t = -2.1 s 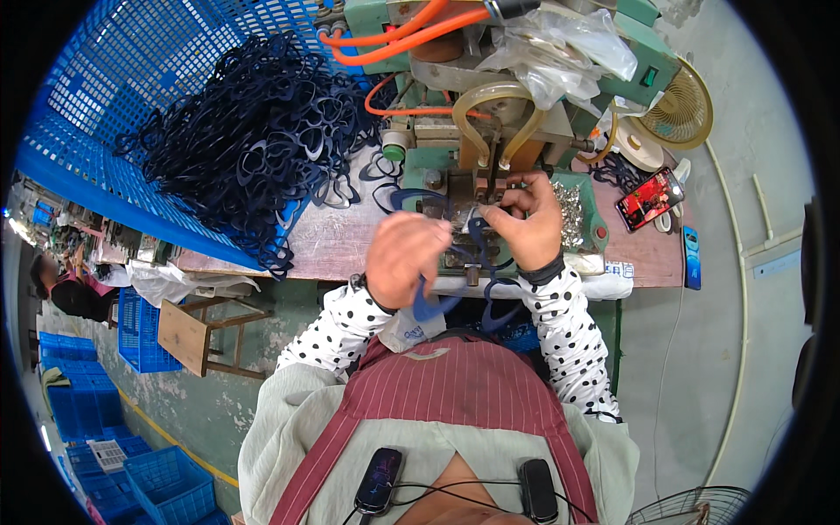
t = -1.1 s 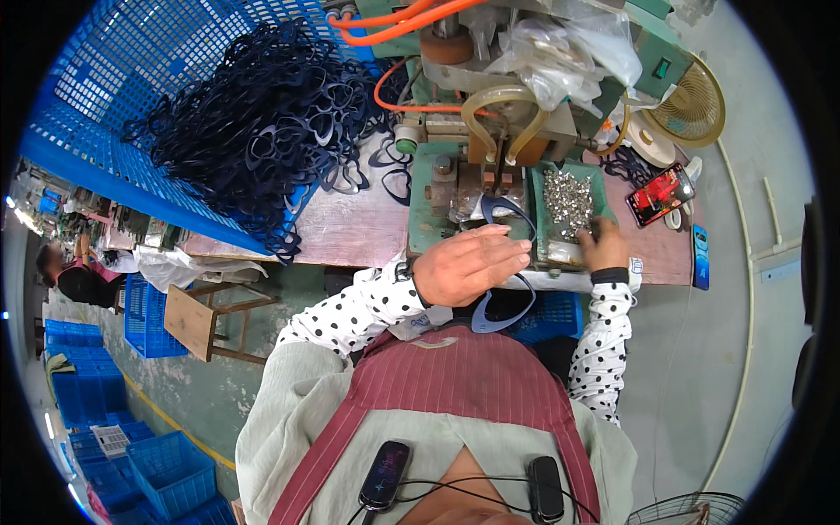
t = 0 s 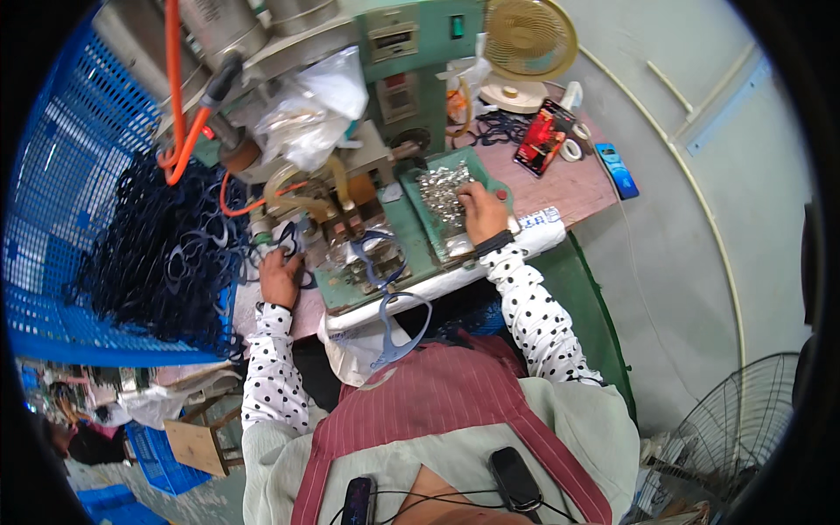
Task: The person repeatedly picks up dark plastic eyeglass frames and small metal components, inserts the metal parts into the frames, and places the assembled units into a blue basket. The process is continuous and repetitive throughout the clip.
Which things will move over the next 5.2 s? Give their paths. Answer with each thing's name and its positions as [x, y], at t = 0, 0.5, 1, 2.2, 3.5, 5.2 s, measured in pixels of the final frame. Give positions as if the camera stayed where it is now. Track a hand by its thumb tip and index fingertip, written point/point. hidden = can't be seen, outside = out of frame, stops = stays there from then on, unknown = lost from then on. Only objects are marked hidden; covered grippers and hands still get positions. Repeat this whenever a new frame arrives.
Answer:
dark blue eyeglass frame: [294, 259] [274, 253] [263, 208] [248, 223] [312, 281] [400, 287]
left hand: [296, 265]/[301, 253] [274, 258]/[274, 255] [267, 220]/[270, 215] [260, 227]/[263, 221] [320, 269]/[317, 257] [228, 193]/[214, 198]
right hand: [464, 194]/[464, 192] [428, 197]/[427, 190] [372, 226]/[375, 205] [460, 190]/[463, 186] [371, 224]/[390, 195] [487, 198]/[487, 191]

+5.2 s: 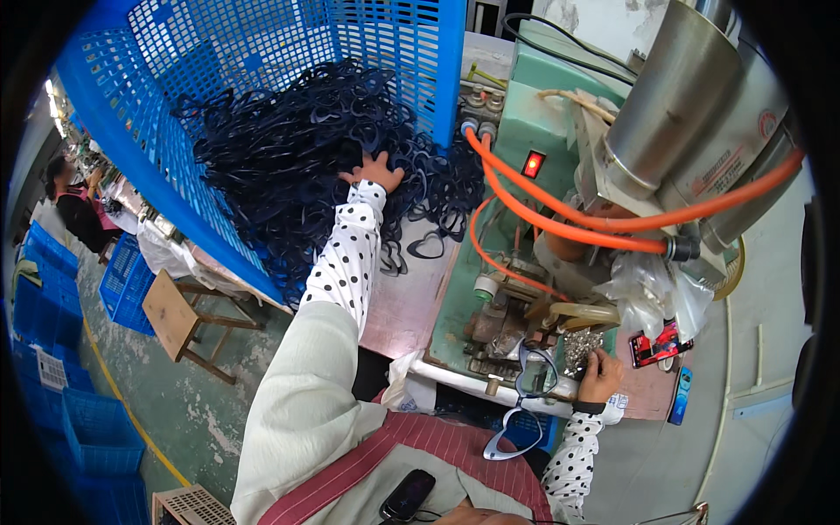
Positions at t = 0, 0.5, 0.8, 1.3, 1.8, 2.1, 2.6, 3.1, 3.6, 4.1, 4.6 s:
dark blue eyeglass frame: hidden hidden [347, 176] [472, 285] [521, 408] [523, 394] [521, 397] [521, 397] [521, 397] [521, 397] hidden
dark blue eyeglass frame: hidden hidden hidden hidden hidden hidden hidden [373, 300] [488, 371] [521, 422] [526, 399]
left hand: [401, 170]/[382, 160] [413, 252]/[429, 232] [354, 182]/[357, 177] [484, 297]/[489, 275] [512, 412]/[536, 408] [514, 404]/[539, 396] [482, 383]/[506, 380] [376, 310]/[383, 305] [489, 364]/[508, 364] [512, 420]/[531, 415] [511, 402]/[539, 404]
right hand: [594, 356]/[598, 351] [597, 349]/[601, 344] [597, 342]/[600, 338] [534, 335]/[555, 317] [555, 331]/[582, 311] [591, 355]/[600, 346] [599, 345]/[599, 344] [593, 347]/[596, 344] [560, 341]/[561, 329] [532, 335]/[561, 312] [593, 346]/[604, 338]

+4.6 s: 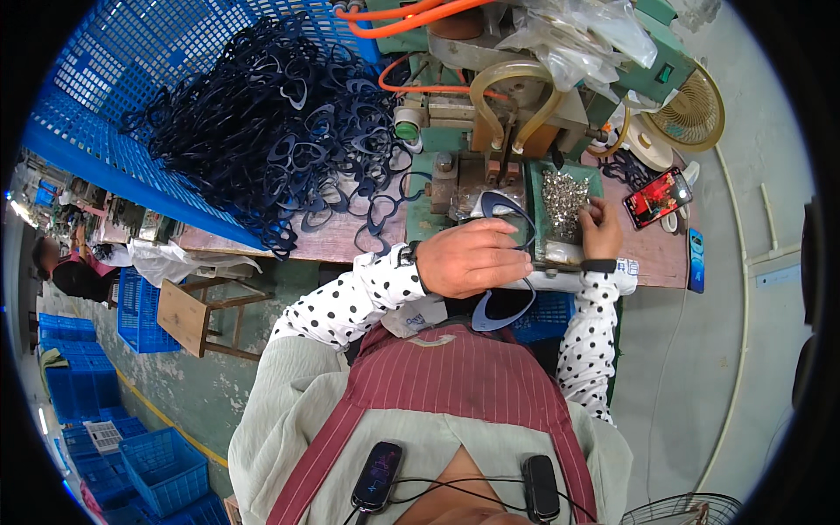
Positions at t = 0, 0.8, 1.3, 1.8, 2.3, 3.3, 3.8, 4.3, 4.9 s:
dark blue eyeglass frame: hidden [384, 191] [361, 169] [501, 262] [506, 280] [509, 272] [509, 272] [509, 272] hidden
dark blue eyeglass frame: [375, 224] [375, 224] [375, 224] [375, 224] [375, 224] [375, 224] [373, 174] [504, 253] [508, 275]
left hand: [499, 274]/[528, 268] [379, 217]/[392, 211] [352, 178]/[355, 166] [499, 266]/[519, 254] [499, 283]/[526, 281] [365, 233]/[377, 219] [360, 188]/[358, 183] [489, 265]/[523, 253] [502, 283]/[527, 279]
right hand: [583, 210]/[592, 200] [572, 211]/[574, 210] [562, 204]/[562, 197] [509, 206]/[526, 179] [515, 191]/[539, 163] [568, 210]/[573, 206] [559, 196]/[559, 185] [510, 208]/[528, 181] [536, 186]/[557, 160]

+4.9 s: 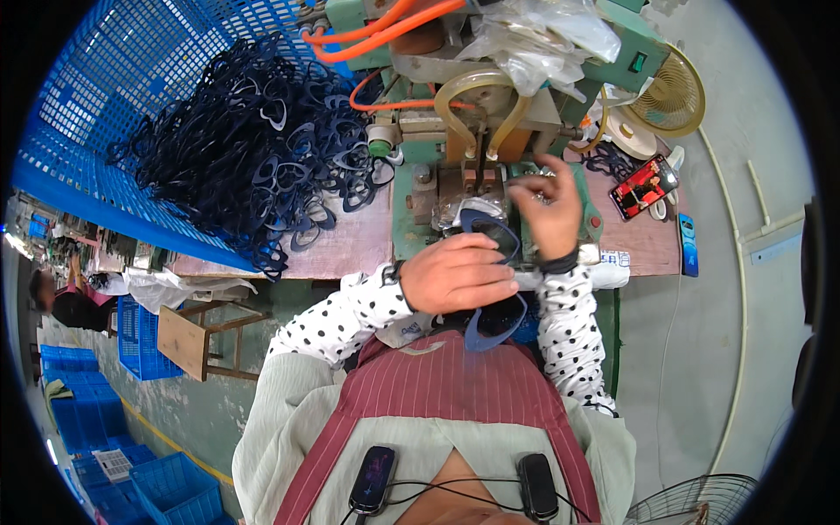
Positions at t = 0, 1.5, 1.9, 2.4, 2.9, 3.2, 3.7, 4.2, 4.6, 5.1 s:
dark blue eyeglass frame: hidden [351, 206] [429, 250] [480, 294] [365, 130] [493, 275] [487, 268] stops
left hand: [487, 289]/[510, 282] [335, 174]/[339, 177] [436, 248]/[453, 230] [477, 303]/[505, 292] [391, 147]/[409, 131] [486, 286]/[517, 276] [486, 282]/[514, 269] [364, 174]/[356, 169] [340, 181]/[332, 176] [333, 162]/[327, 163]
right hand: [515, 188]/[534, 160] [562, 209]/[563, 201] [511, 207]/[507, 194] [476, 201]/[500, 174] [477, 200]/[506, 167] [518, 187]/[542, 159] [553, 221]/[563, 213] [562, 211]/[567, 208] [560, 209]/[563, 207] [521, 202]/[521, 190]

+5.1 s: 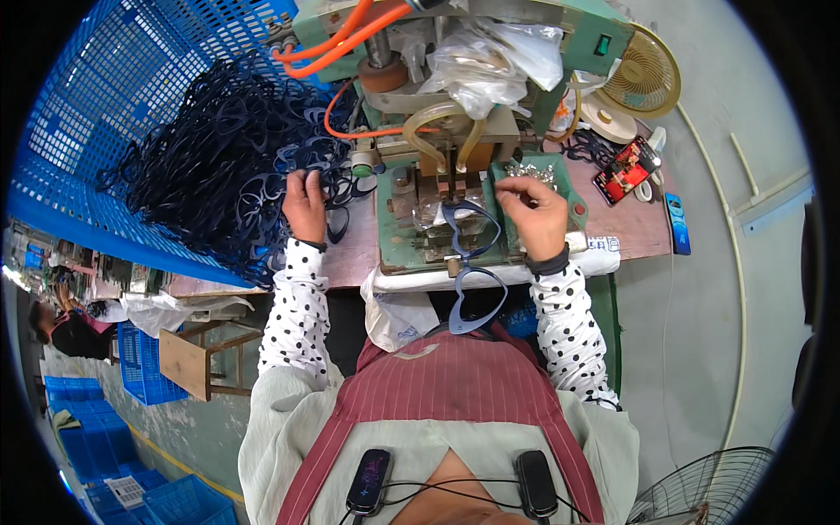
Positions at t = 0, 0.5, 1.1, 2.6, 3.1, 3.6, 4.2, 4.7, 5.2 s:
dark blue eyeglass frame: [319, 194] [404, 241] [472, 263] [470, 265] hidden hidden hidden hidden hidden
dark blue eyeglass frame: hidden hidden hidden [426, 250] [468, 287] [474, 261] stops
left hand: [315, 173]/[310, 175] [405, 239]/[417, 221] [473, 276]/[487, 257] [430, 251]/[447, 232] [468, 294]/[484, 281] [472, 275]/[498, 264] [395, 230]/[395, 220] [321, 171]/[310, 176] [317, 180]/[309, 176]
right hand: [501, 197]/[500, 184] [455, 199]/[477, 168] [545, 211]/[554, 195] [488, 203]/[485, 188] [456, 196]/[478, 165] [550, 203]/[558, 190] [552, 197]/[554, 196] [555, 198]/[556, 190] [486, 202]/[484, 193]

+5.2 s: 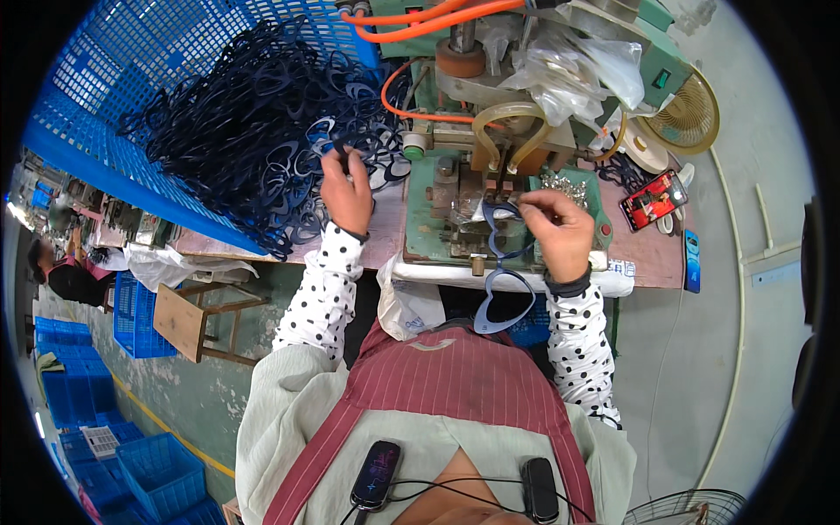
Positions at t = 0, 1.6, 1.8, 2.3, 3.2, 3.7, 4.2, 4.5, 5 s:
dark blue eyeglass frame: [343, 157] [504, 263] [505, 262] [503, 263] [503, 263] hidden hidden hidden hidden
dark blue eyeglass frame: hidden hidden hidden hidden [337, 151] [498, 276] [504, 263] [511, 261] [466, 264]
left hand: [354, 155]/[346, 149] [503, 278]/[525, 263] [502, 279]/[526, 268] [316, 173]/[308, 181] [322, 133]/[338, 139] [494, 285]/[513, 268] [505, 281]/[525, 260] [498, 282]/[518, 260] [312, 147]/[300, 152]
right hand: [524, 207]/[523, 197] [568, 227]/[578, 216] [574, 214]/[578, 213] [580, 213]/[582, 207] [514, 210]/[518, 190] [507, 201]/[531, 169] [568, 226]/[579, 216] [567, 213]/[574, 214] [563, 213]/[564, 210]

